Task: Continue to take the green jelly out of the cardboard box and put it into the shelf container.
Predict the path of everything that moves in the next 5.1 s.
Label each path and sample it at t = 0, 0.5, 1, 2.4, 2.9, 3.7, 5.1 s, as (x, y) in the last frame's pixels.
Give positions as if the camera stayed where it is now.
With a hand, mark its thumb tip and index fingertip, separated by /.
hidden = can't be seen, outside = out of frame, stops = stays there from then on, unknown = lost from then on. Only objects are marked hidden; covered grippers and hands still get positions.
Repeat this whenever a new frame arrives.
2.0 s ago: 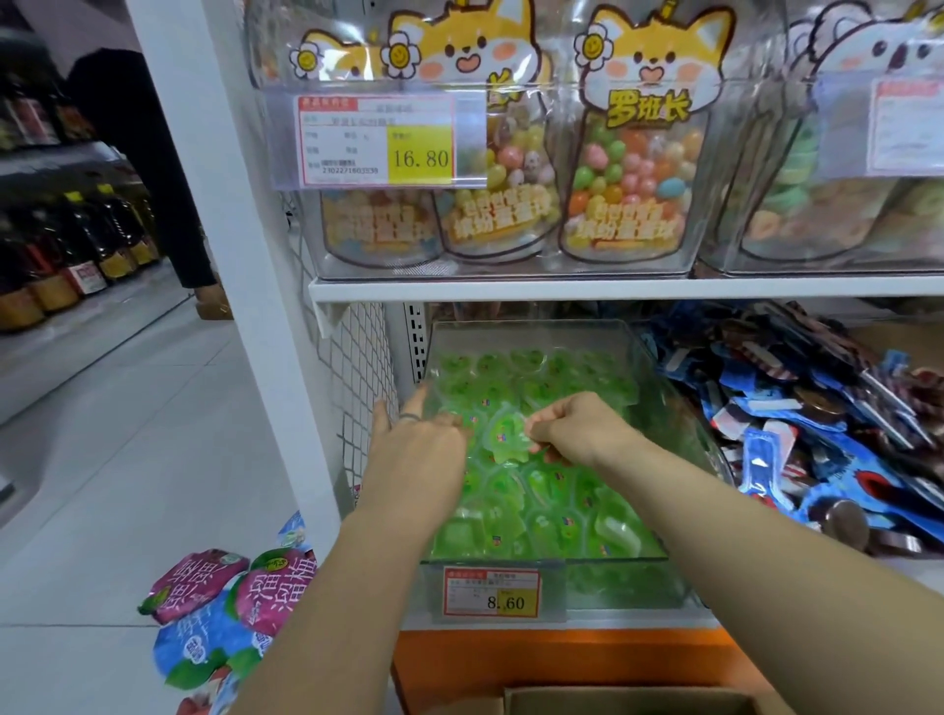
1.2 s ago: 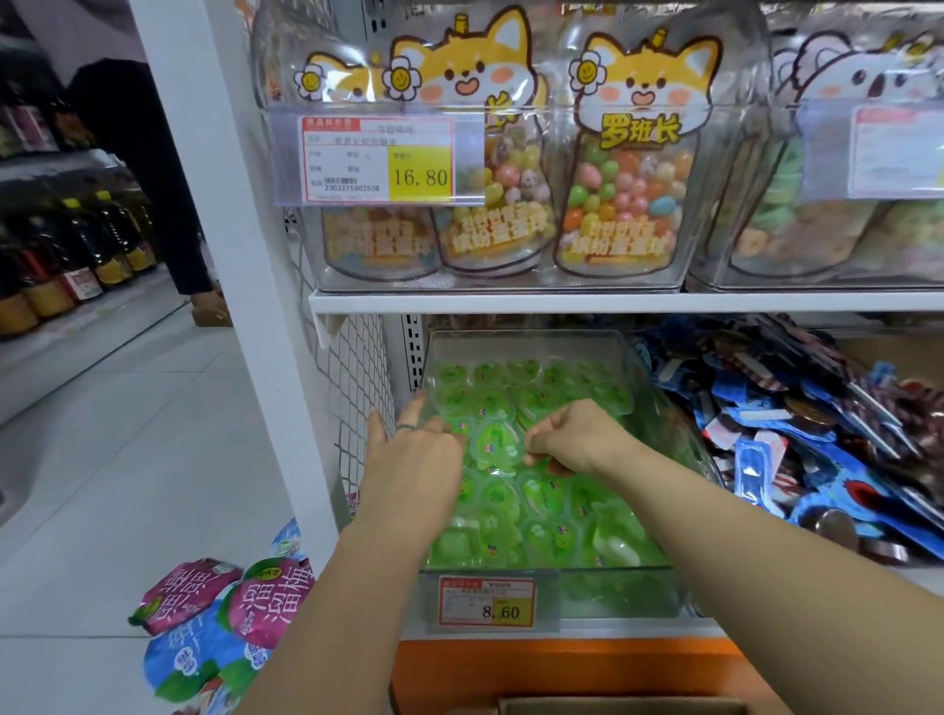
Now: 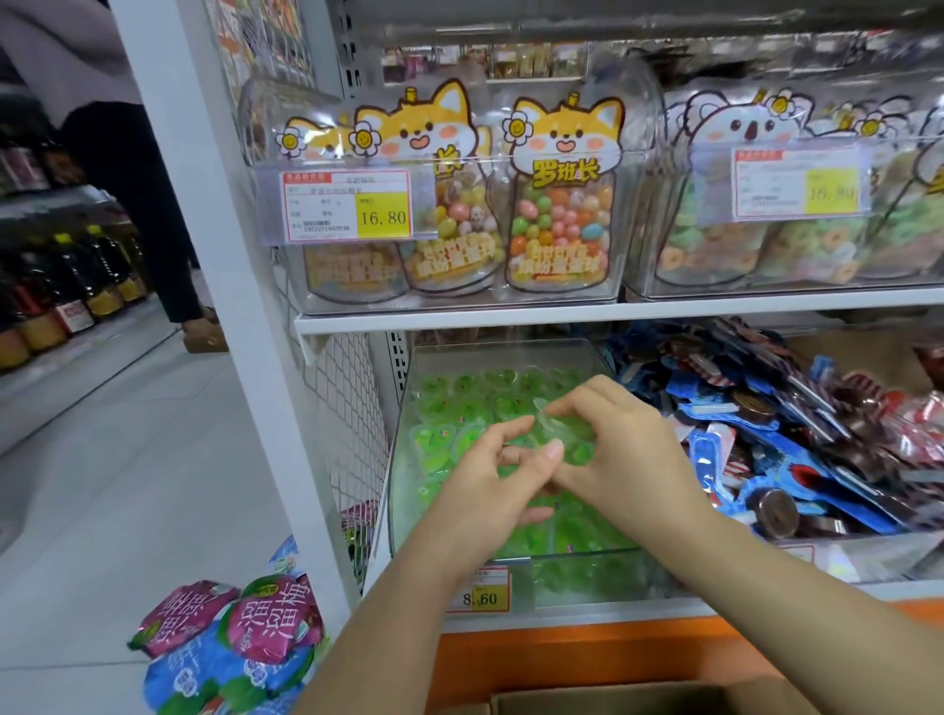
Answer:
green jelly cup: (562, 429) (525, 419) (521, 441) stops
green jelly cup: hidden hidden hidden (478, 514) (558, 421) (636, 400) (558, 444)
left hand: (563, 446)/(546, 416) (520, 432)/(533, 409) (481, 452)/(483, 453) (435, 451)/(458, 431) (524, 452)/(532, 410) (554, 481)/(547, 463) (502, 472)/(524, 427)
right hand: (536, 451)/(547, 419) (535, 422)/(532, 417) (540, 441)/(538, 441) (459, 533)/(451, 485) (560, 429)/(566, 431) (638, 404)/(626, 400) (562, 455)/(573, 451)

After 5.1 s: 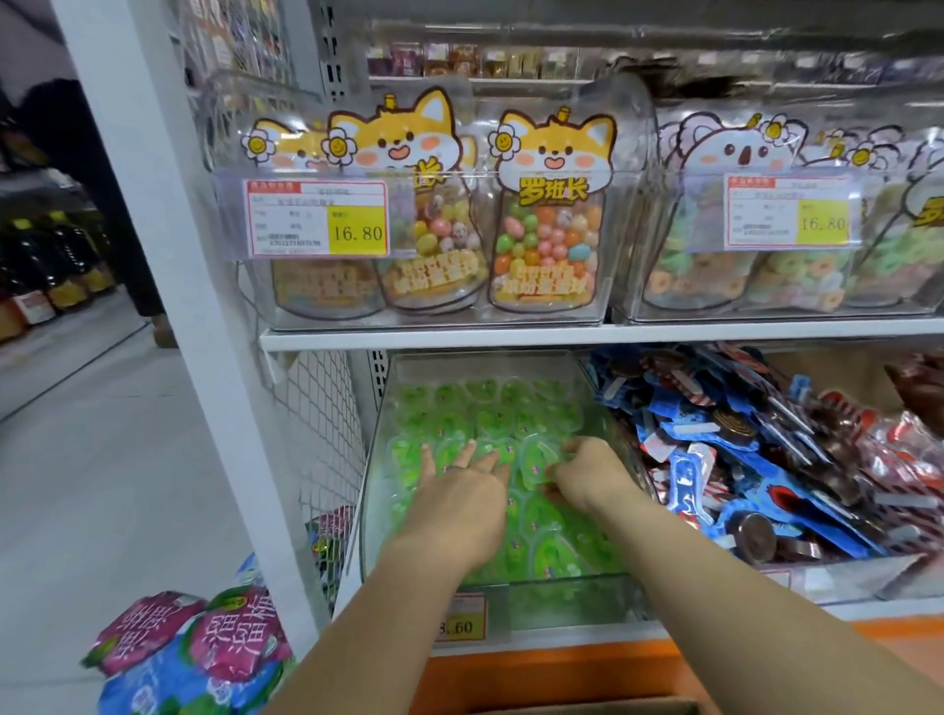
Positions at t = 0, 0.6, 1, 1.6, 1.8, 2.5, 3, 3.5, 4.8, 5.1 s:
green jelly cup: hidden hidden (411, 535) (522, 486) (571, 434) (554, 436) (567, 445) (555, 451) stops
left hand: (482, 492)/(505, 443) (430, 464)/(463, 424) (371, 491)/(408, 459) (508, 478)/(512, 481) (542, 439)/(555, 439) (535, 438)/(542, 419) (555, 443)/(561, 424) (548, 436)/(548, 424) (515, 478)/(556, 448) (511, 471)/(548, 437)
right hand: (543, 471)/(554, 468) (504, 477)/(502, 423) (405, 544)/(419, 531) (541, 474)/(537, 467) (658, 464)/(651, 446) (657, 490)/(645, 473) (651, 488)/(640, 470) (608, 508)/(603, 480) (606, 455)/(591, 463) (632, 528)/(612, 506)

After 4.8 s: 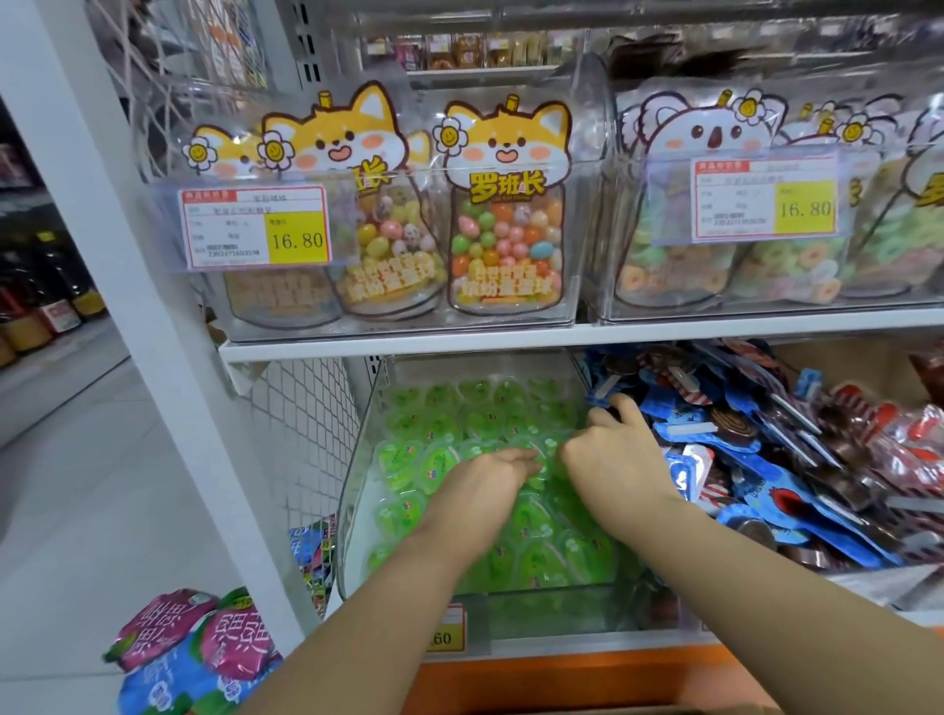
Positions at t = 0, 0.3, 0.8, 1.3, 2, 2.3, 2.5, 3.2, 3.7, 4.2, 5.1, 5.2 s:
green jelly cup: (549, 456) (550, 451) (568, 450) stops
left hand: (503, 481)/(546, 449) (497, 475)/(537, 439) (472, 499)/(481, 443) (484, 500)/(478, 442) (487, 505)/(485, 447) (492, 507)/(488, 449) (492, 507)/(487, 447) (547, 713)/(572, 703) outside outside outside outside
right hand: (595, 457)/(580, 465) (622, 533)/(599, 511) (543, 509)/(507, 451) (534, 508)/(513, 439) (539, 476)/(502, 428) (543, 471)/(496, 428) (546, 523)/(509, 461) (604, 707)/(587, 702) outside outside outside outside

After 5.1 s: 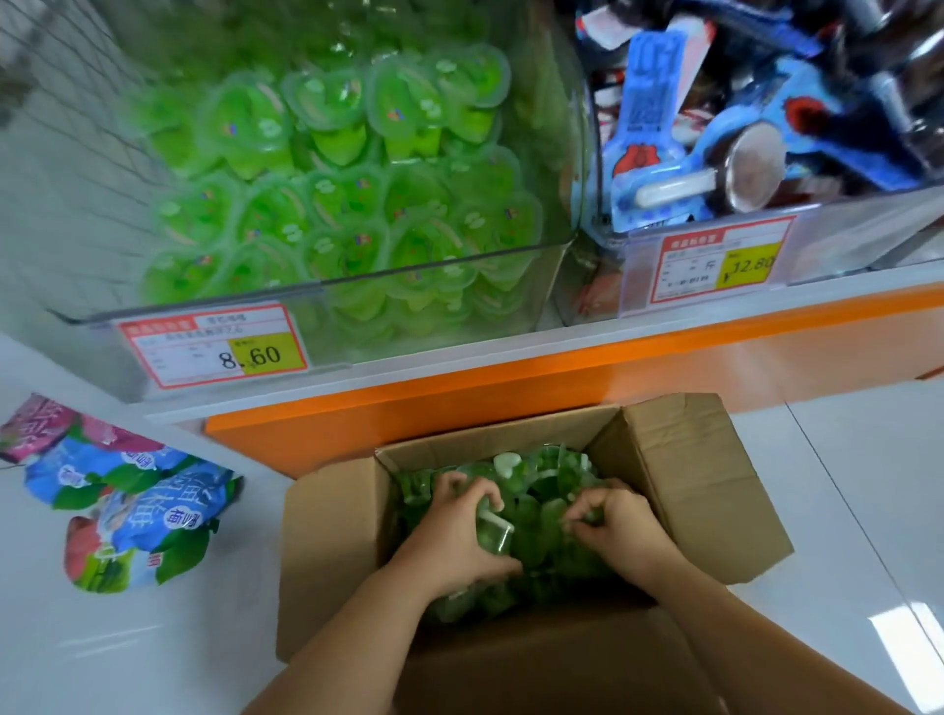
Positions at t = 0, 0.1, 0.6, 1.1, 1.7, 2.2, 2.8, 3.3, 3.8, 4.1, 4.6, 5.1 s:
handful of green jelly cups: (531, 528) (531, 527) (532, 557) (237, 131) (345, 158) (347, 188) hidden hidden hidden hidden hidden hidden
left hand: (528, 563)/(507, 505) (531, 562)/(508, 503) (523, 675)/(502, 517) (295, 316)/(117, 53) (325, 188)/(273, 112) (271, 244)/(244, 97) outside outside outside outside outside outside
right hand: (568, 528)/(565, 532) (575, 527)/(570, 535) (559, 533)/(565, 546) (343, 160)/(342, 138) (430, 211)/(432, 211) (469, 130)/(404, 166) (19, 135)/outside (180, 206)/(239, 143) (188, 167)/(252, 98) (126, 162)/(251, 99) outside outside

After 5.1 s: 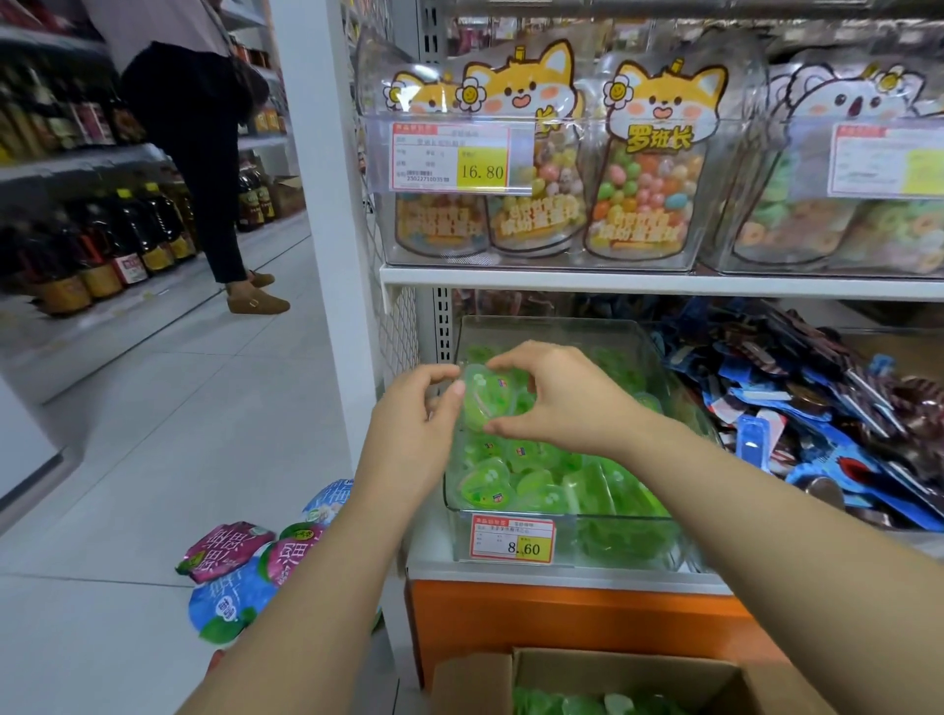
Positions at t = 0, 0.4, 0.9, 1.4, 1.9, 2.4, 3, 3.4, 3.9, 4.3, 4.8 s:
green jelly cup: (484, 398) (484, 430) stops
green jelly cup: (485, 484) (485, 484) (485, 484) (485, 484) (485, 484) (485, 484) (492, 473) (546, 395) (571, 417) (568, 441) (568, 442)
left hand: (462, 381)/(468, 367) (452, 415)/(464, 392) (462, 409)/(481, 384) (503, 433)/(504, 407) (504, 443)/(503, 411) (471, 435)/(482, 418) (499, 425)/(496, 411) (526, 372)/(530, 381) (529, 411)/(536, 393) (533, 451)/(538, 414) (520, 447)/(536, 411)
right hand: (479, 426)/(482, 358) (471, 455)/(481, 416) (521, 415)/(515, 400) (522, 453)/(524, 412) (513, 449)/(520, 408) (485, 459)/(498, 441) (501, 448)/(506, 440) (548, 366)/(556, 360) (592, 406)/(591, 412) (601, 437)/(596, 447) (575, 431)/(582, 428)

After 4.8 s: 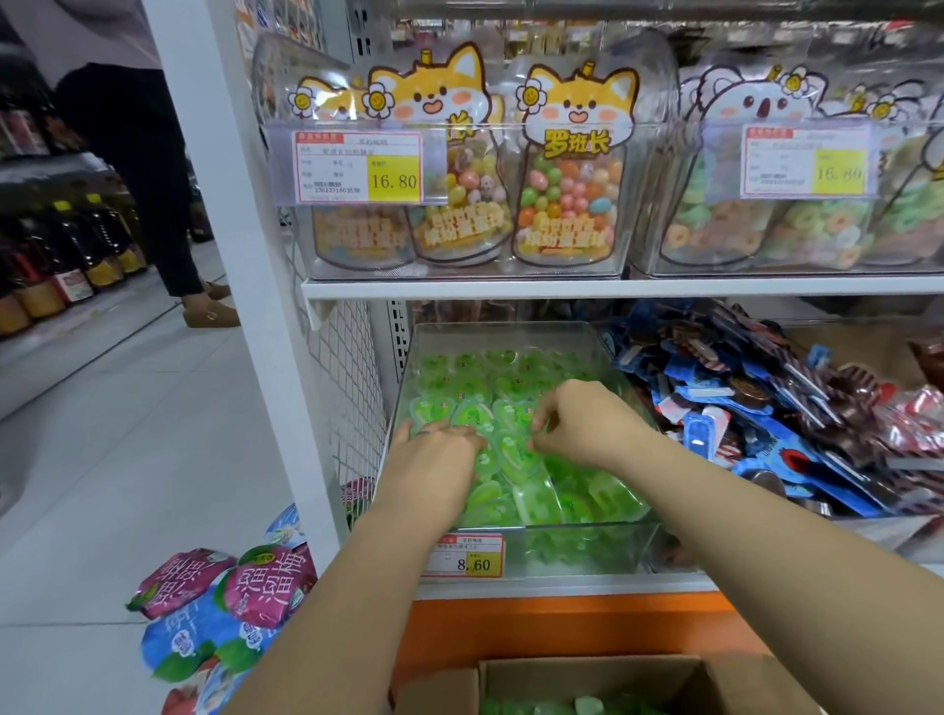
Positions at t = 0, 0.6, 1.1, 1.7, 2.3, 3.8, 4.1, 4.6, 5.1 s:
green jelly cup: (535, 503) (535, 503) (551, 498) (563, 413) (578, 436) (568, 455) (568, 455) hidden hidden
green jelly cup: (617, 495) (617, 495) (617, 495) (617, 495) (617, 495) (617, 507) (627, 492) (595, 412) (619, 417)
left hand: (472, 459)/(488, 420) (479, 465)/(494, 418) (482, 446)/(502, 408) (551, 383)/(556, 388) (538, 442)/(548, 405) (540, 449)/(538, 438) (559, 445)/(564, 420) (589, 403)/(576, 420) (607, 416)/(602, 424)
right hand: (526, 440)/(534, 436) (530, 460)/(554, 456) (563, 463)/(581, 477) (589, 398)/(589, 400) (610, 418)/(594, 428) (601, 489)/(600, 473) (631, 457)/(633, 473) (616, 396)/(614, 382) (609, 451)/(597, 377)

